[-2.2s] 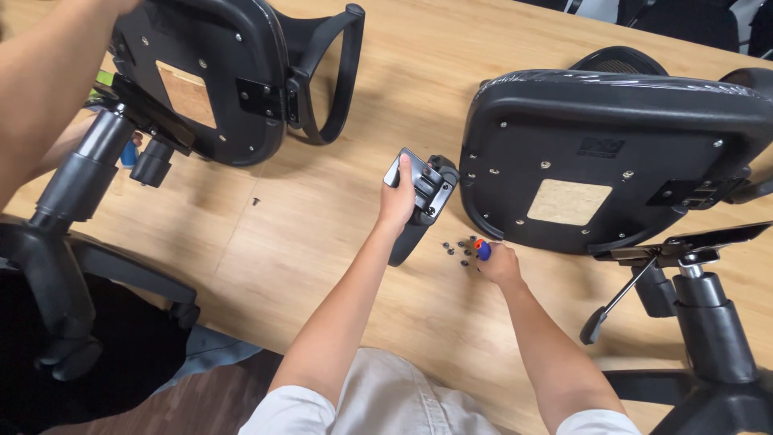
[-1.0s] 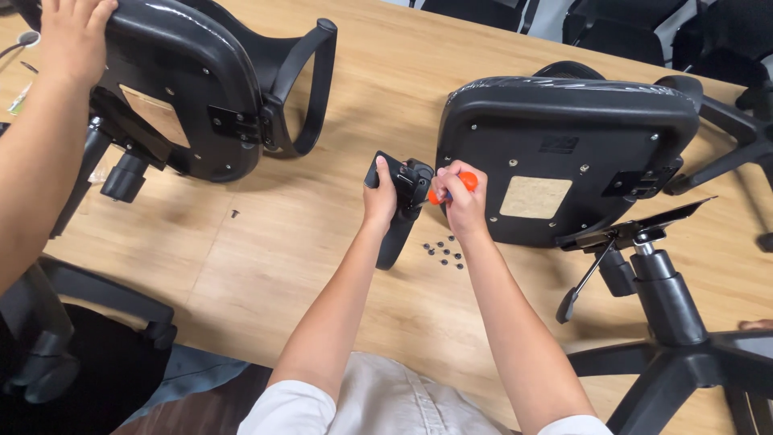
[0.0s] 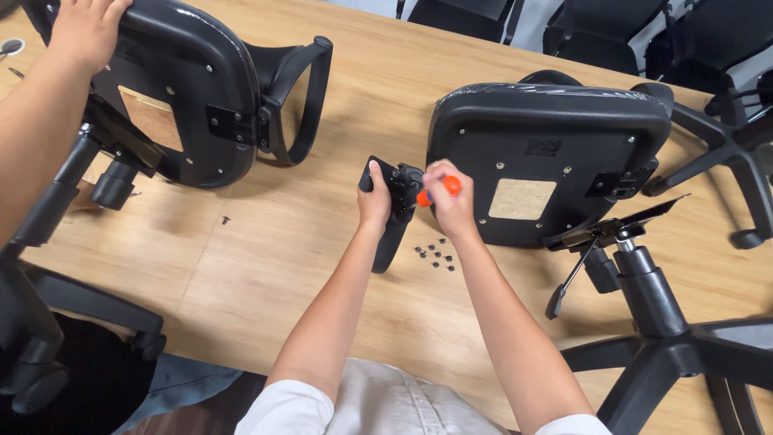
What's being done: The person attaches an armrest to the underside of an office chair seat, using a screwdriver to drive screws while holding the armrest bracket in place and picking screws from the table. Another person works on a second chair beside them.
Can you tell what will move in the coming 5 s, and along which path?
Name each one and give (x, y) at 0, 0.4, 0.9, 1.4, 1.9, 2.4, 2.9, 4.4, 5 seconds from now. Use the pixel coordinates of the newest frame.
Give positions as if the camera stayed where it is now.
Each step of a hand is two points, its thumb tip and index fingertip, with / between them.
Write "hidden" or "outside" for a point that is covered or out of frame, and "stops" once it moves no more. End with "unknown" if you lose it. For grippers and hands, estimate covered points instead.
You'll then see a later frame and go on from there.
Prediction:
left hand: (374, 162)/(393, 170) (369, 163)/(391, 169) (370, 162)/(388, 170) (375, 163)/(388, 172) (372, 167)/(385, 178) (374, 163)/(389, 173) (375, 161)/(390, 171) (357, 168)/(375, 170) (359, 168)/(378, 171)
right hand: (427, 178)/(429, 187) (416, 177)/(445, 181) (429, 189)/(440, 173) (447, 177)/(451, 168) (426, 167)/(436, 189) (419, 177)/(447, 173) (420, 182)/(444, 161) (415, 188)/(427, 168) (421, 188)/(425, 160)

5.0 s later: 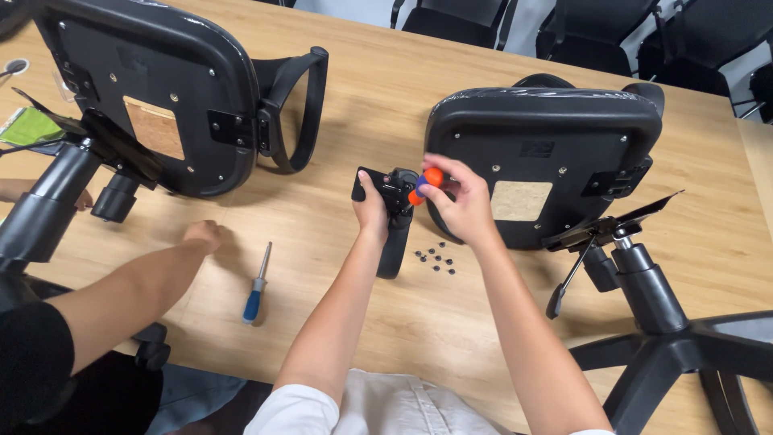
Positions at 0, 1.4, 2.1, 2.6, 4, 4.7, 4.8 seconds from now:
left hand: (360, 172)/(379, 174) (390, 193)/(393, 190) (396, 195)/(391, 175) (402, 193)/(398, 177) (407, 193)/(400, 174) stops
right hand: (422, 188)/(424, 160) (421, 183)/(425, 163) (413, 189)/(418, 169) (412, 184)/(425, 160) (429, 170)/(433, 154) (426, 175)/(437, 161) (426, 176)/(444, 171)

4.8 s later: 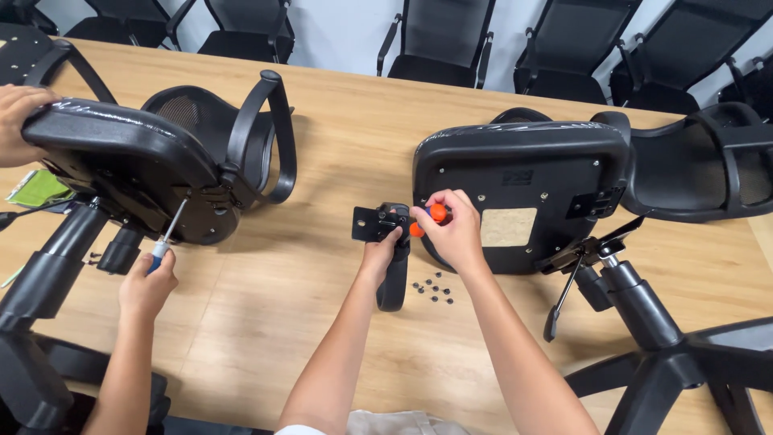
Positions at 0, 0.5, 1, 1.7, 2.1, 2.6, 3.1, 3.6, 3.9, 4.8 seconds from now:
orange and blue screwdriver: (426, 220) (427, 213) (430, 211) (430, 211) (429, 213) (426, 214) (446, 218) (414, 238) (413, 240) (406, 241)
right hand: (414, 211)/(430, 205) (404, 217)/(423, 199) (417, 212)/(432, 195) (431, 216)/(429, 192) (419, 211)/(435, 196) (399, 227)/(412, 213) (413, 225)/(419, 212) (396, 245)/(412, 240) stops

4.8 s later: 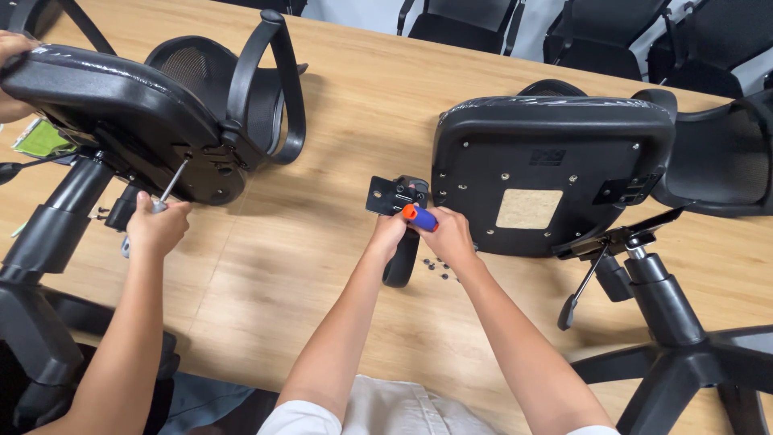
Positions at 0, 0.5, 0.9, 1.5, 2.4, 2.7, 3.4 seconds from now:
black chair armrest with metal bracket: (405, 227) (405, 227) (404, 228) (403, 227) (404, 228) (406, 228) (389, 211)
orange and blue screwdriver: (422, 219) (455, 219) (465, 254) (450, 266) (434, 268) (435, 270) (453, 212)
left hand: (416, 205)/(414, 197) (418, 205)/(414, 187) (414, 206)/(411, 187) (414, 206)/(412, 189) (414, 209)/(414, 190) (416, 209)/(416, 190) (418, 242)/(422, 223)
right hand: (414, 225)/(422, 216) (442, 225)/(443, 218) (454, 268)/(453, 268) (439, 278)/(445, 276) (447, 287)/(447, 276) (436, 282)/(445, 275) (445, 215)/(443, 222)

